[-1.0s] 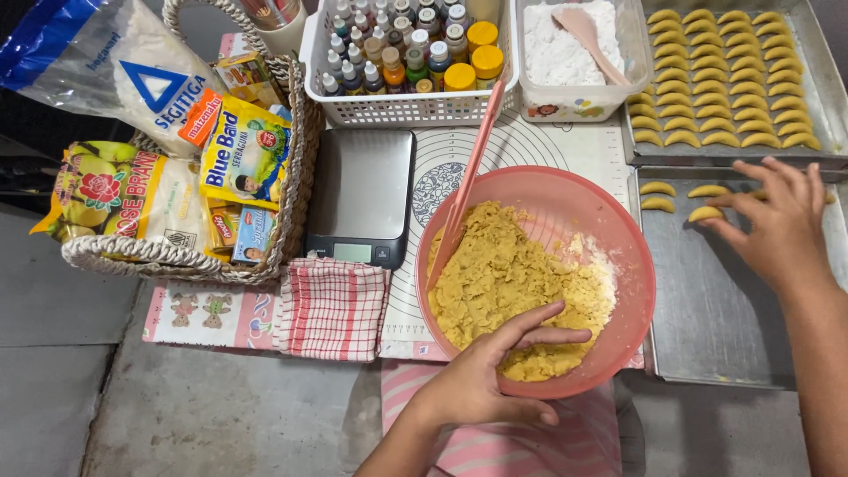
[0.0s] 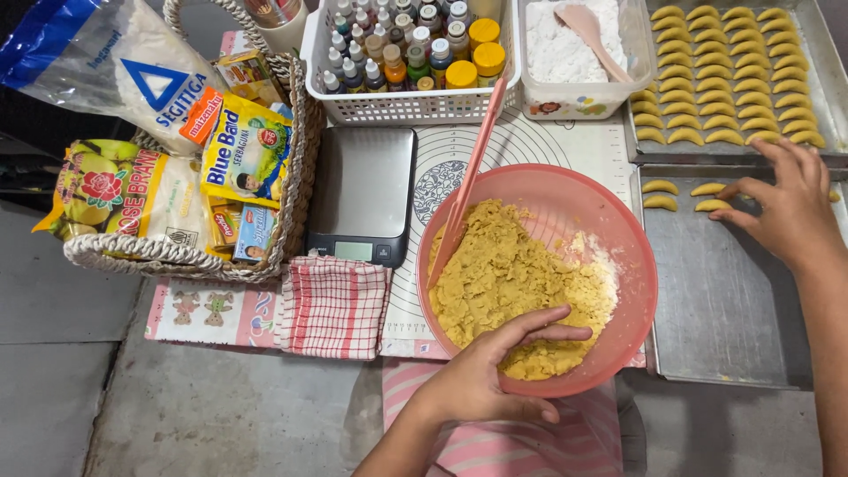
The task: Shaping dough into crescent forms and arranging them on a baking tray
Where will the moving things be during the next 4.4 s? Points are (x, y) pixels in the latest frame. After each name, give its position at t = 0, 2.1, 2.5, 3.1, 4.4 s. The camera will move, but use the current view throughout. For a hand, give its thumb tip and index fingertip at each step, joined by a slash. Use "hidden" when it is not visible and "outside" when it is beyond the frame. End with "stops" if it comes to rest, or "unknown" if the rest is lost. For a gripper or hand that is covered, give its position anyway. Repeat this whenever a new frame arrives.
right hand: (713, 215)/(730, 193) (722, 211)/(738, 195) (734, 210)/(755, 197) (706, 211)/(706, 201) (713, 217)/(712, 199)

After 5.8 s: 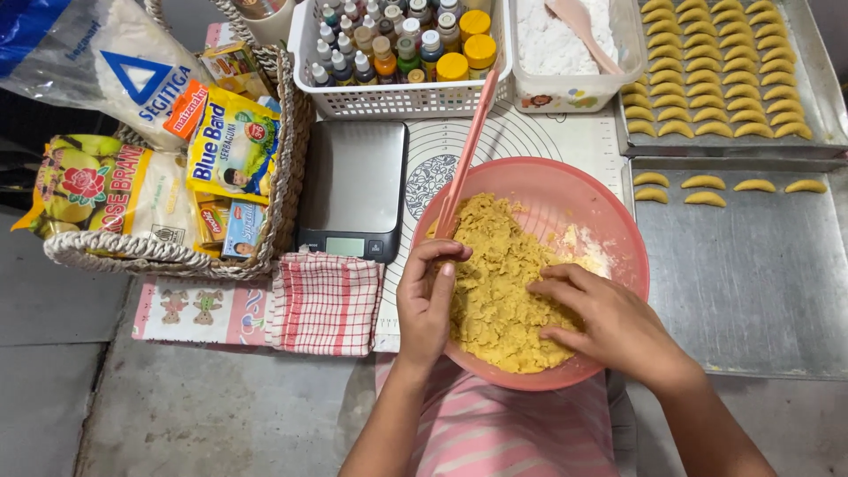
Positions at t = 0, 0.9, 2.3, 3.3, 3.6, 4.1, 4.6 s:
right hand: (542, 336)/(536, 294) (542, 294)/(534, 269) (546, 287)/(536, 278) (545, 289)/(532, 276) (556, 293)/(539, 264) (553, 299)/(545, 284) (548, 296)/(546, 285)

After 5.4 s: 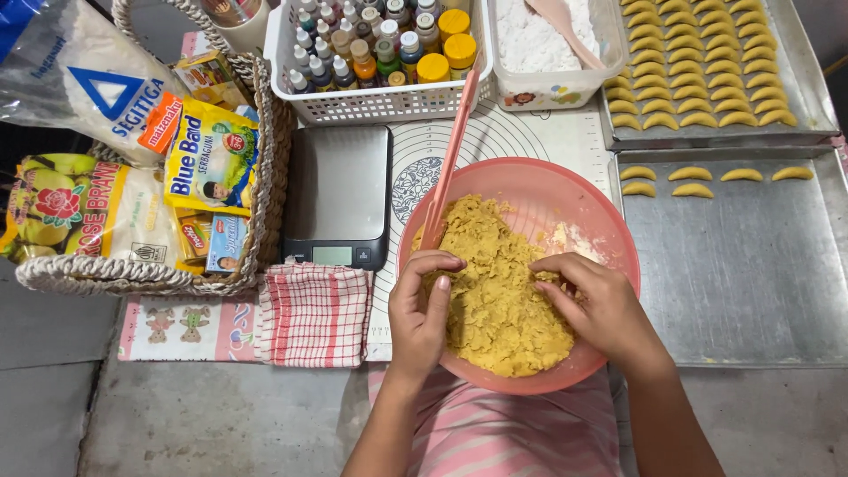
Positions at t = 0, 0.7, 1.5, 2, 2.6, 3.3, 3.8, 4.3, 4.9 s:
yellow dough crescent: (546, 277) (545, 277) (551, 270) (552, 263) (567, 259) (564, 267) (509, 322) hidden hidden
left hand: (442, 274)/(456, 266) (442, 272)/(456, 262) (450, 271)/(463, 261) (443, 272)/(456, 263) (450, 271)/(464, 264) (454, 274)/(468, 268) (474, 266)/(515, 252) (504, 275)/(506, 253) (472, 326)/(504, 248)
right hand: (541, 287)/(529, 270) (539, 287)/(534, 267) (548, 274)/(541, 253) (548, 270)/(543, 244) (561, 268)/(557, 239) (560, 277)/(559, 253) (524, 332)/(509, 303) (509, 372)/(498, 313) (481, 393)/(433, 298)

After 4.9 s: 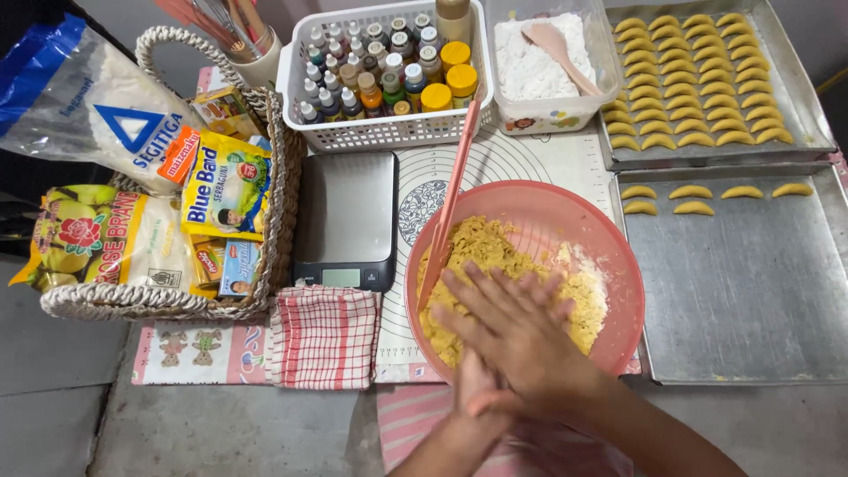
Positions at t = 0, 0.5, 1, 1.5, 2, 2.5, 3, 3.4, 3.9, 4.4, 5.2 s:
yellow dough crescent: hidden hidden hidden hidden (502, 365) (507, 369) (513, 375) (518, 379) (524, 380) (529, 382) hidden
left hand: (467, 351)/(499, 270) (515, 315)/(497, 297) (511, 317)/(552, 285) (448, 311)/(503, 273) (493, 309)/(527, 285) (493, 346)/(518, 294) (483, 311)/(532, 283) (501, 319)/(542, 288) (486, 329)/(515, 300) (486, 319)/(533, 293) (475, 336)/(525, 286)
right hand: (475, 421)/(426, 324) (563, 314)/(552, 274) (463, 474)/(399, 369) (450, 440)/(401, 332) (628, 343)/(513, 272) outside/(398, 403) (454, 448)/(411, 337) (549, 386)/(469, 285) (495, 347)/(481, 253) (558, 365)/(519, 258) (482, 390)/(462, 307)

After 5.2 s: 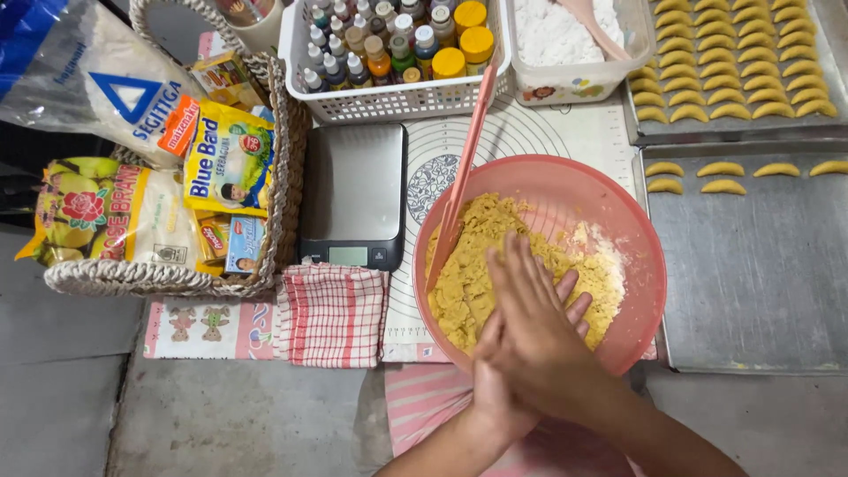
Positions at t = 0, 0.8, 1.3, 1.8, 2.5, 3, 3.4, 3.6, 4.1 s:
yellow dough crescent: hidden (523, 363) (515, 342) (511, 345) (504, 348) (492, 352) (494, 356) (496, 359) (499, 364)
left hand: (486, 317)/(539, 265) (495, 293)/(547, 265) (484, 280)/(540, 248) (476, 275)/(533, 246) (464, 285)/(521, 247) (436, 309)/(477, 250) (481, 304)/(537, 264) (504, 309)/(559, 271) (445, 328)/(480, 265)
right hand: (492, 373)/(473, 287) (509, 329)/(510, 232) (535, 400)/(486, 258) (498, 391)/(441, 332) (528, 401)/(464, 286) (491, 388)/(484, 326) (476, 475)/(414, 360) (473, 447)/(404, 398) (500, 381)/(499, 312)

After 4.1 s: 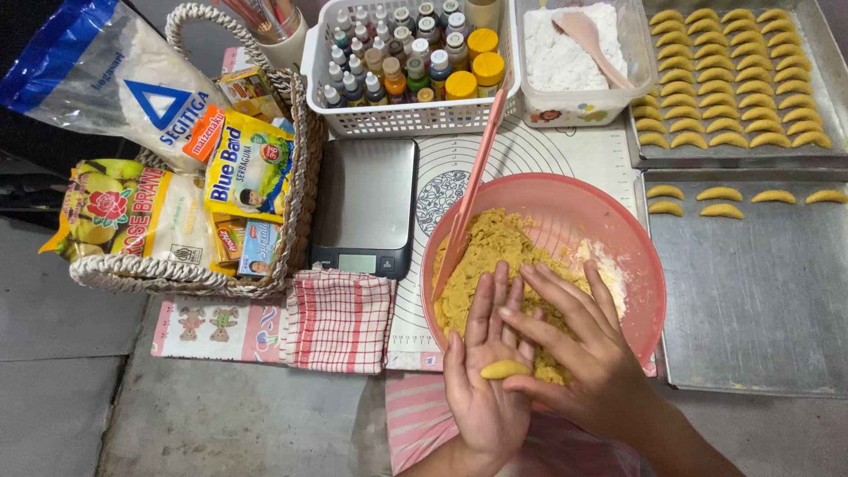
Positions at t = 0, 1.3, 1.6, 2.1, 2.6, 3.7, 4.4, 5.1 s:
yellow dough crescent: (505, 370) (530, 408) (539, 400) (764, 210) (772, 212) (771, 215) (773, 214) (777, 219)
left hand: (454, 333)/(489, 274) (526, 434)/(570, 374) (542, 434)/(573, 354) (556, 389)/(550, 296) (553, 371)/(546, 292) (551, 368)/(546, 296) (537, 355)/(538, 293) (413, 314)/(447, 269)
right hand: (505, 386)/(506, 319) (549, 394)/(543, 378) (554, 388)/(549, 374) (764, 214)/(773, 199) (770, 214)/(780, 198) (784, 218)/(811, 210) (780, 215)/(824, 200) (543, 261)/(524, 233)

